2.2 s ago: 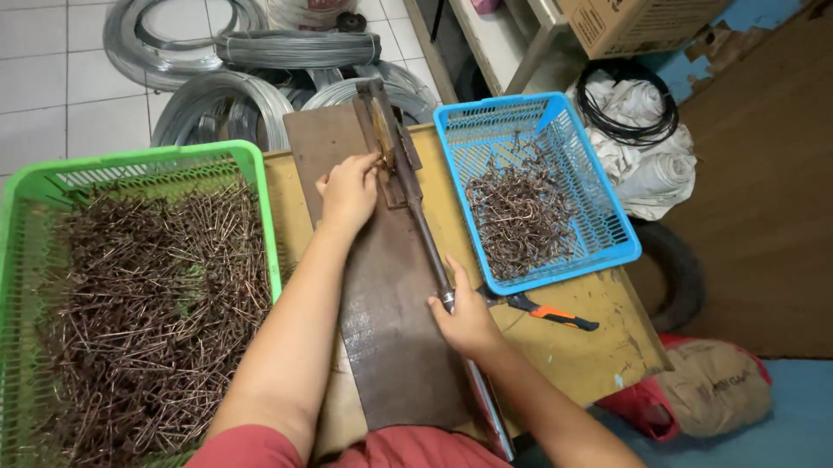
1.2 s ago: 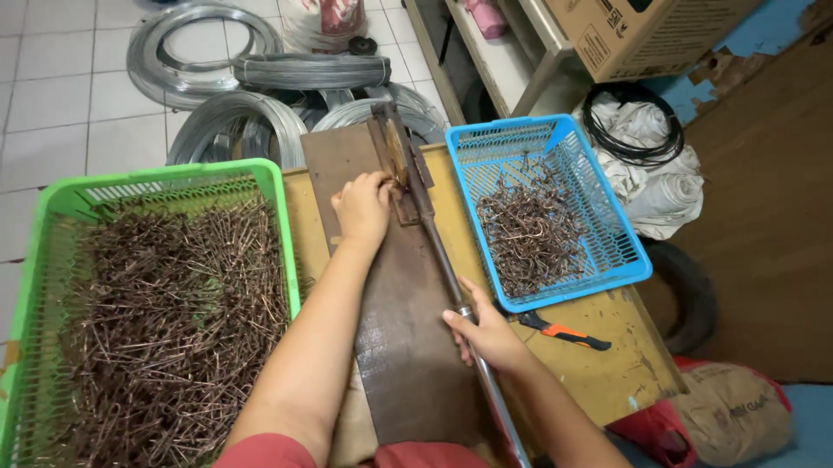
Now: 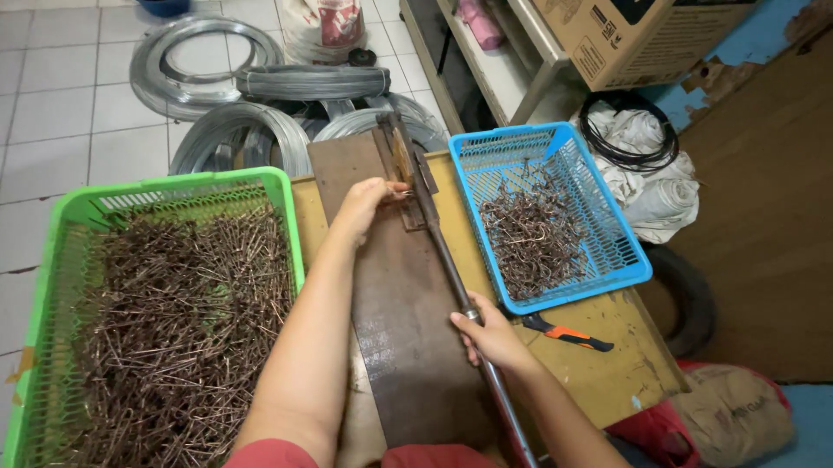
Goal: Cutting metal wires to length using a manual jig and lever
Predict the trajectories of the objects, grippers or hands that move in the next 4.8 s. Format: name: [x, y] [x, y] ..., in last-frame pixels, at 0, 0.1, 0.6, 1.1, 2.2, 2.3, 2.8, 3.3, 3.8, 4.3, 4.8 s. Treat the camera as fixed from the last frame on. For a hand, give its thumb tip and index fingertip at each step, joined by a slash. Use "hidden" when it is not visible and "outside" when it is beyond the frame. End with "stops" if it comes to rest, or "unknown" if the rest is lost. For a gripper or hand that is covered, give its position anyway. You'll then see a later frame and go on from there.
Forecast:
short bent copper-colored wire: hidden hidden hidden hidden hidden hidden [275, 273] [256, 261] [263, 259] [247, 255] [271, 242]
left hand: [392, 185]/[403, 185] [390, 182]/[403, 183] [509, 330]/[511, 332] [524, 298]/[530, 282] [288, 275]/[265, 272] [288, 277]/[272, 277] [284, 287]/[280, 273] [256, 263]/[258, 248] [271, 266]/[267, 244] [232, 247]/[238, 235] [269, 250]/[263, 231]
right hand: [453, 316]/[460, 295] [453, 316]/[458, 296] [449, 315]/[456, 334] [454, 328]/[455, 343] [459, 320]/[478, 272] [458, 319]/[478, 272] [460, 318]/[475, 278] [459, 318]/[473, 280] [458, 316]/[472, 279] [458, 315]/[471, 278] [456, 313]/[464, 275]

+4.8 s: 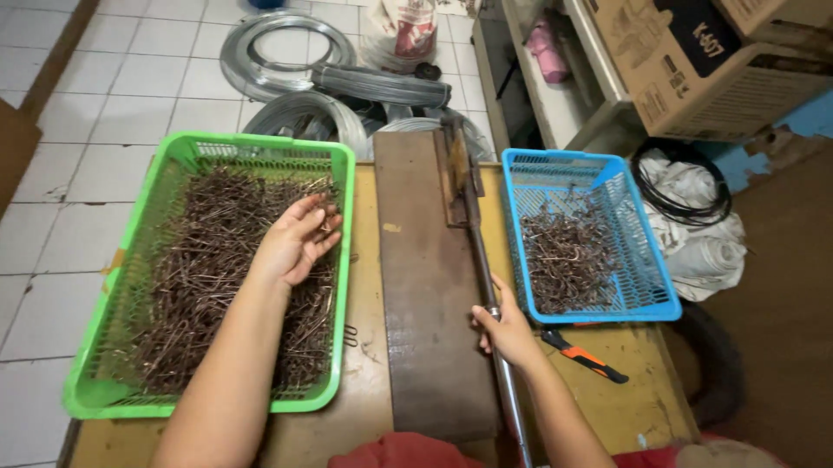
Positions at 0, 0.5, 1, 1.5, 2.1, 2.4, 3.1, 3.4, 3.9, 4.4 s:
long steel jig lever: [492, 306] [514, 287] [522, 267] [511, 276] [508, 287] [512, 272] [512, 281] [502, 297] stops
short bent copper-colored wire: [325, 208] [422, 203] [443, 191] [450, 183] [445, 194] [442, 192] [449, 189] [452, 186] [456, 188] [462, 188]
left hand: [322, 214]/[321, 197] [422, 207]/[419, 200] [440, 192]/[439, 188] [447, 179]/[446, 179] [438, 190]/[438, 189] [435, 187]/[434, 188] [445, 185]/[440, 187] [447, 183]/[442, 184] [449, 184]/[449, 189] [453, 185]/[454, 189]
right hand: [476, 309]/[490, 276] [510, 281]/[513, 257] [517, 268]/[521, 240] [504, 281]/[512, 251] [499, 292]/[507, 259] [505, 278]/[514, 245] [498, 286]/[509, 250] [490, 305]/[502, 268] stops

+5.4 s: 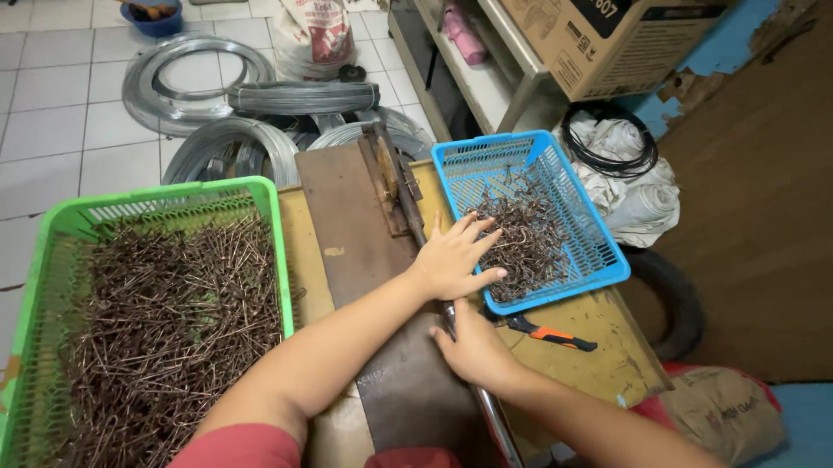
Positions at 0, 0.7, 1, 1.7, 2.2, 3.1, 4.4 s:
left hand: [504, 274]/[501, 230] [500, 278]/[497, 237] [501, 279]/[498, 238] [499, 277]/[495, 226] [378, 193]/[342, 169] [380, 195]/[383, 197] [383, 185]/[384, 190]

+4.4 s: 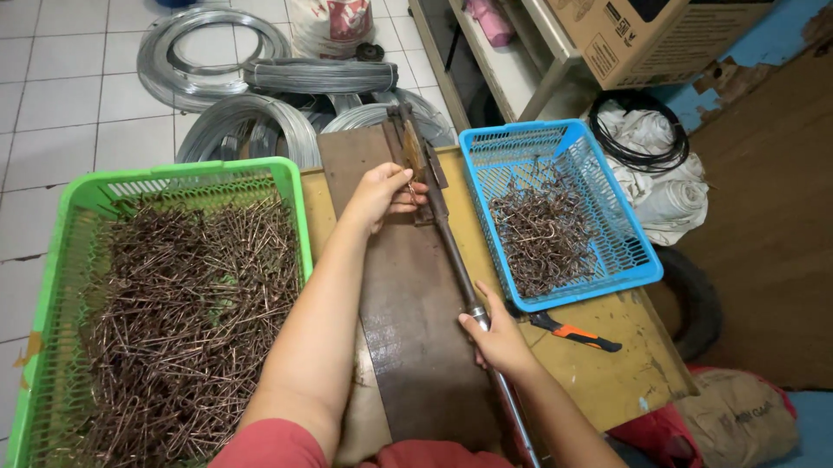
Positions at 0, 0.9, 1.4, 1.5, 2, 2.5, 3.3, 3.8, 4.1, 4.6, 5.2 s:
short bent copper-colored wire: [413, 191] [438, 234] hidden hidden hidden hidden hidden hidden hidden hidden hidden
short bent copper-colored wire: hidden hidden hidden hidden hidden hidden hidden [231, 243] [276, 248] [276, 237] [384, 219]
left hand: [413, 170]/[412, 176] [440, 235]/[447, 223] [517, 350]/[527, 348] [562, 282]/[569, 276] [541, 292]/[551, 285] [453, 279]/[448, 237] [288, 287]/[268, 267] [261, 248]/[255, 242] [275, 239]/[279, 246] [280, 248]/[278, 230] [371, 233]/[375, 226]
right hand: [462, 318]/[475, 286] [461, 315]/[466, 295] [470, 307]/[470, 305] [465, 314]/[467, 337] [463, 321]/[471, 333] [461, 324]/[479, 269] [462, 324]/[465, 275] stops

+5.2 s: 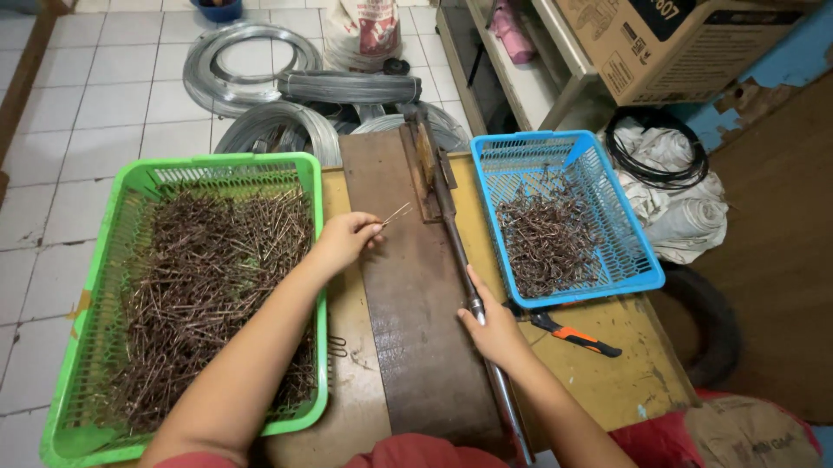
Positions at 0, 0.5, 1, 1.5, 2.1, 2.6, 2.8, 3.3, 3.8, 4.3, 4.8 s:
long steel jig lever: [474, 299] [487, 274] [483, 277] [482, 276] [482, 283] [476, 286] [477, 287] [474, 289] stops
short bent copper-colored wire: [393, 216] [409, 188] [415, 180] [426, 182] [431, 178] [431, 177] [433, 177] [426, 180] stops
left hand: [379, 228]/[384, 222] [396, 196]/[398, 198] [407, 177]/[407, 176] [421, 179]/[417, 178] [424, 176]/[418, 177] [423, 175]/[416, 176] [425, 174]/[418, 175] [537, 256]/[534, 211] [534, 255]/[530, 215] [533, 256]/[529, 217] [534, 255]/[525, 221]
right hand: [460, 315]/[466, 267] [475, 295]/[478, 246] [472, 299]/[475, 250] [471, 299]/[472, 249] [467, 299]/[477, 251] [462, 303]/[470, 255] [463, 302]/[472, 256] [460, 306]/[463, 282] [451, 311]/[464, 276] [463, 305]/[467, 282] [465, 309]/[469, 284]

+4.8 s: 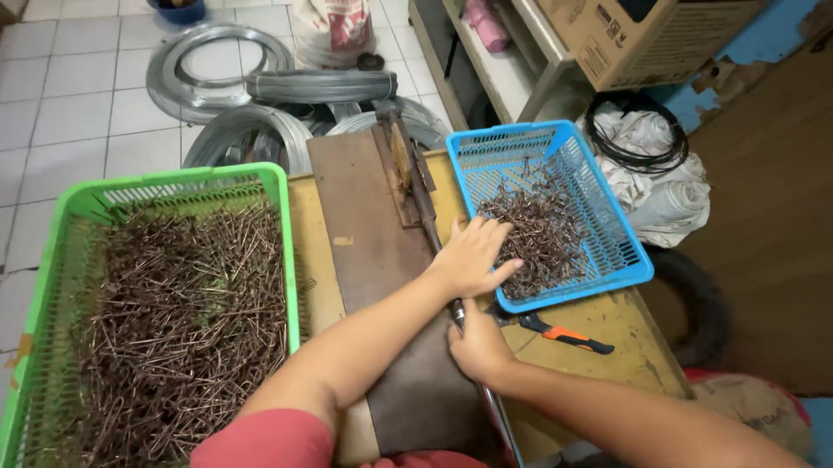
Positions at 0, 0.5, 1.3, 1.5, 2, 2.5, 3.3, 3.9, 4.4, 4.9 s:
long steel jig lever: [457, 308] [457, 310] [458, 311] [458, 312] [458, 313] [459, 313] [472, 290] [477, 272] stops
left hand: [522, 264]/[510, 226] [522, 265]/[509, 228] [389, 199]/[363, 171] [387, 196]/[391, 189] [397, 187]/[395, 188] [396, 189]/[395, 189] [402, 195]/[399, 187] [405, 198]/[399, 191] [397, 195]/[399, 187] [393, 195]/[394, 191]
right hand: [453, 325]/[455, 296] [452, 324]/[456, 294] [445, 324]/[459, 286] [444, 327]/[459, 294] [444, 328]/[454, 297] [445, 322]/[459, 281] [457, 310]/[477, 256] [468, 290]/[475, 235] [464, 289]/[467, 233] [464, 288]/[466, 232]

